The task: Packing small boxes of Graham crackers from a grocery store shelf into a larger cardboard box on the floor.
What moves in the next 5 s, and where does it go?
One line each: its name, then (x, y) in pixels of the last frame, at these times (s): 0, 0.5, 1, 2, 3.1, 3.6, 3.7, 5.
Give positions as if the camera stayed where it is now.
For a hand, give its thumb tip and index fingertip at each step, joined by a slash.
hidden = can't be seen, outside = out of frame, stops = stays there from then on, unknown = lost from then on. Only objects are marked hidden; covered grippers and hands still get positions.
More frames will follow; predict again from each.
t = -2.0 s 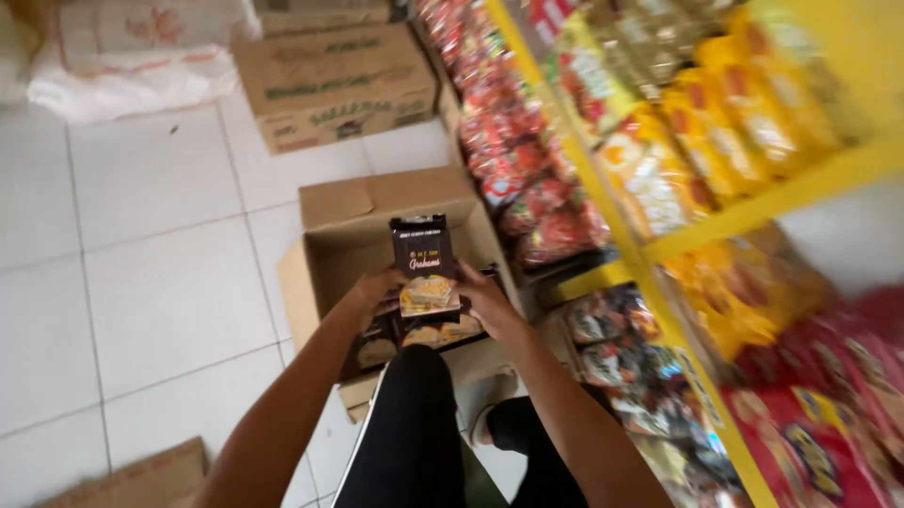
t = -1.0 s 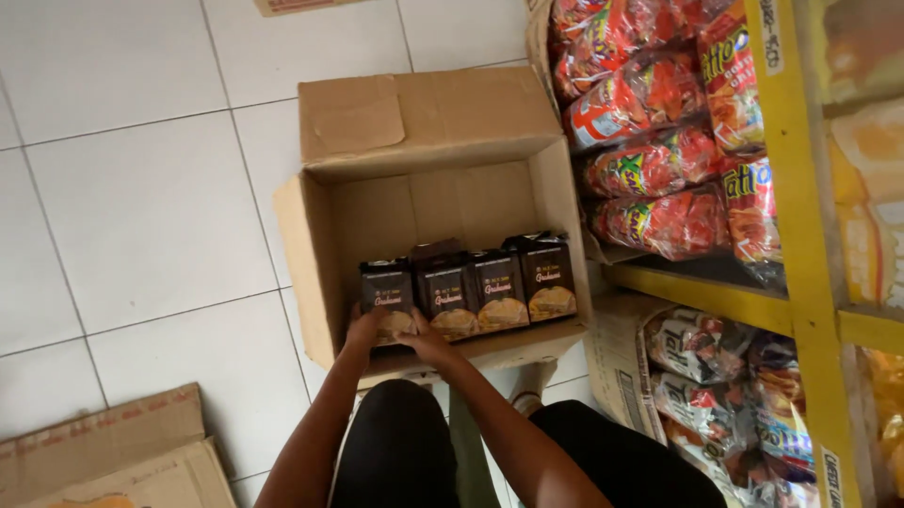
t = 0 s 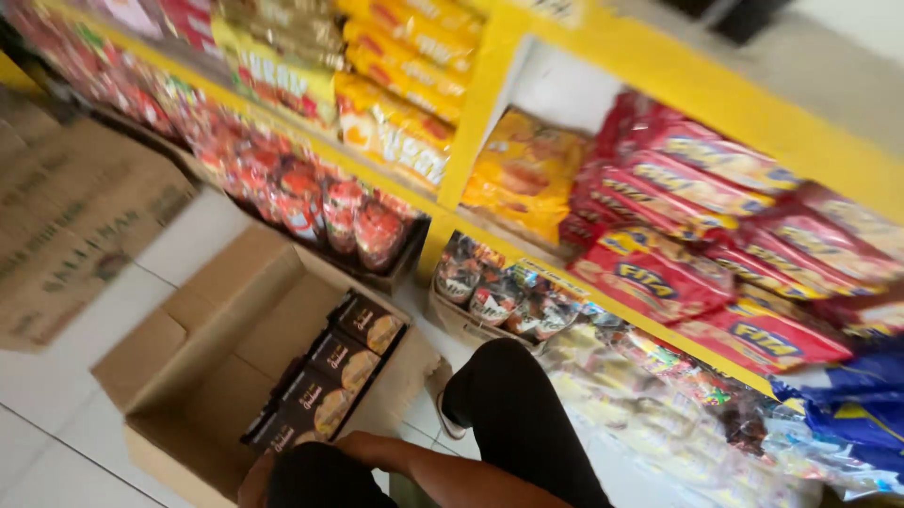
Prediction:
dark brown Grahams cracker pack: (282, 435) (345, 417) hidden hidden hidden hidden hidden hidden
dark brown Grahams cracker pack: hidden hidden outside outside (583, 318) (482, 426) (488, 433) (291, 466)
left hand: (287, 465)/(278, 453) (293, 384)/(306, 386) (473, 199)/(477, 201) outside (557, 384)/(536, 333) (482, 421)/(471, 401) (471, 430)/(462, 418) (291, 483)/(287, 477)
right hand: (327, 458)/(329, 468) (376, 404)/(358, 411) (620, 256)/(588, 245) outside (633, 368)/(646, 310) (538, 449)/(526, 414) (543, 459)/(528, 417) (309, 468)/(320, 440)

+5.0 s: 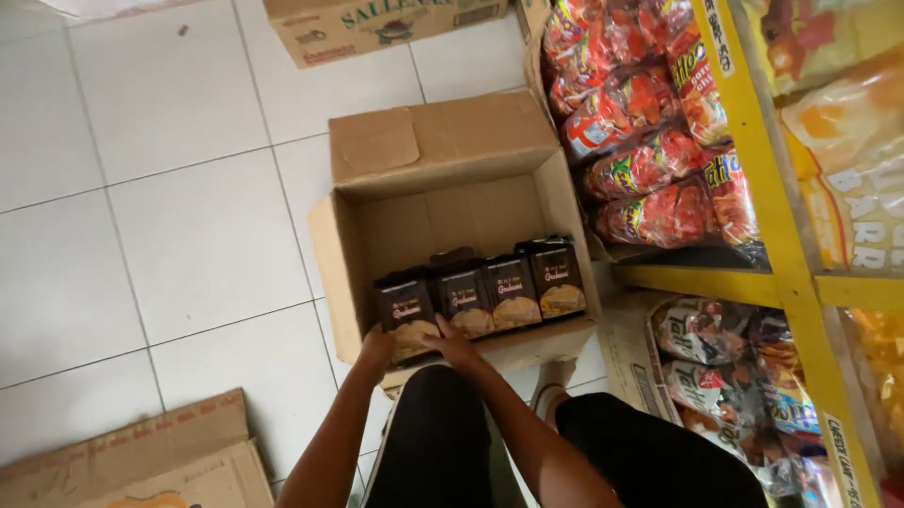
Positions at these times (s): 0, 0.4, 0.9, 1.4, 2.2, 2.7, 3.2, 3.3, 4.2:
left hand: (399, 330)/(398, 319) (391, 338)/(383, 319) (451, 289)/(443, 275) (605, 238)/(610, 229) unknown
right hand: (423, 336)/(440, 316) (412, 347)/(422, 324) (448, 344)/(449, 342) (778, 391)/(759, 370) unknown

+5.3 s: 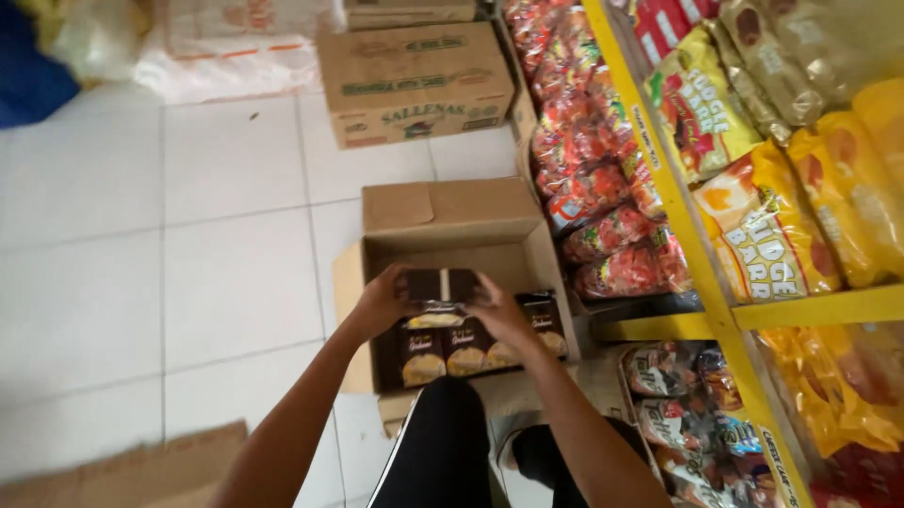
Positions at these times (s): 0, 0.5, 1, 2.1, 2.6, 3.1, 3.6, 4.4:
dark brown Grahams cracker pack: (439, 294) (479, 270) (501, 269) (534, 275) (534, 275) hidden hidden hidden
left hand: (420, 312)/(417, 272) (474, 277)/(463, 252) (491, 263)/(481, 252) (533, 306)/(531, 295) (633, 353)/(635, 358) outside outside outside
right hand: (467, 307)/(477, 269) (503, 283)/(511, 266) (518, 266)/(523, 259) (538, 342)/(539, 320) (667, 445)/(660, 409) outside outside outside

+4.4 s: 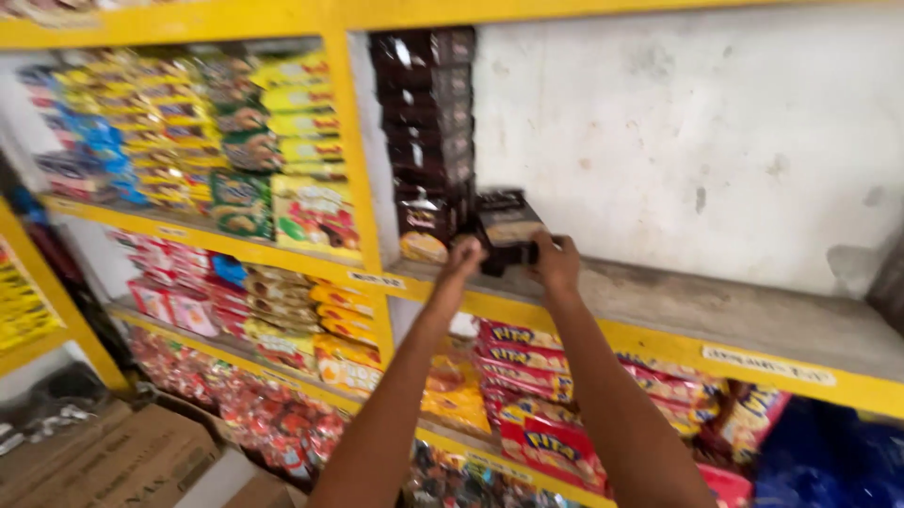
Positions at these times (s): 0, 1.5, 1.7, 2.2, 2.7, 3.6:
dark brown Grahams cracker pack: (508, 226) outside outside outside outside outside
left hand: (478, 246)/(481, 250) outside outside outside outside outside
right hand: (537, 230)/(540, 236) outside outside outside outside outside

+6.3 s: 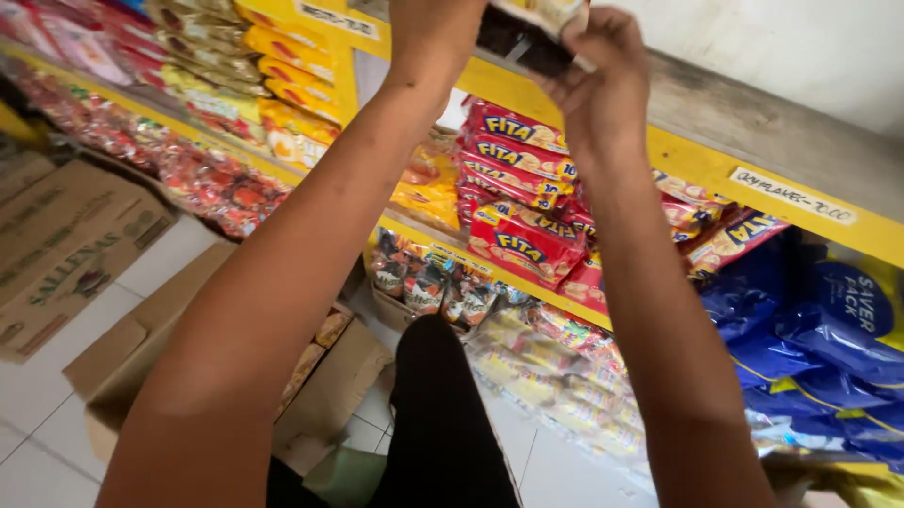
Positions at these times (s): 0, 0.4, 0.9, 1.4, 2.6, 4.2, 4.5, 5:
dark brown Grahams cracker pack: (530, 31) (396, 56) (277, 190) (285, 275) (305, 304) hidden hidden hidden
right hand: (580, 35)/(585, 14) (438, 128)/(446, 90) (306, 204)/(303, 180) (279, 261)/(280, 254) (305, 299)/(300, 278) (428, 159)/(414, 134) (529, 16)/(518, 1) outside

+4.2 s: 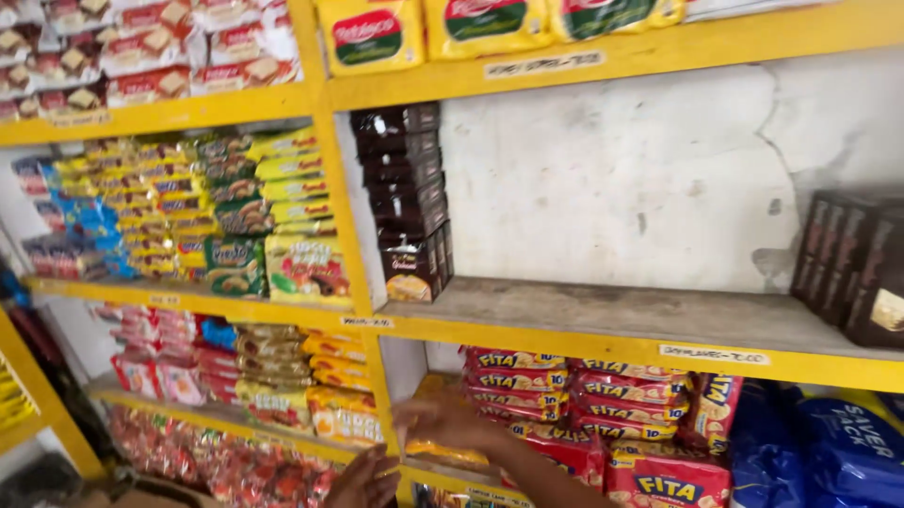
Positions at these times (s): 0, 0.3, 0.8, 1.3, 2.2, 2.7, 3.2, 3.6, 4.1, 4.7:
dark brown Grahams cracker pack: (395, 120) (395, 120) (395, 120) (414, 107) (434, 115) (469, 129) (503, 217) (460, 376) (355, 502) outside
left hand: (374, 457)/(385, 454) (392, 365)/(400, 364) (397, 155)/(391, 150) (421, 108)/(398, 125) (460, 132)/(451, 135) (441, 189)/(445, 168) (469, 228)/(467, 224) (435, 380)/(445, 379) outside outside
right hand: (405, 441)/(392, 421) (456, 320)/(447, 313) (449, 189)/(443, 186) (455, 141)/(453, 138) (482, 104)/(457, 118) (497, 121)/(485, 121) (532, 231)/(513, 211) (489, 385)/(471, 349) (369, 503)/(359, 484) outside

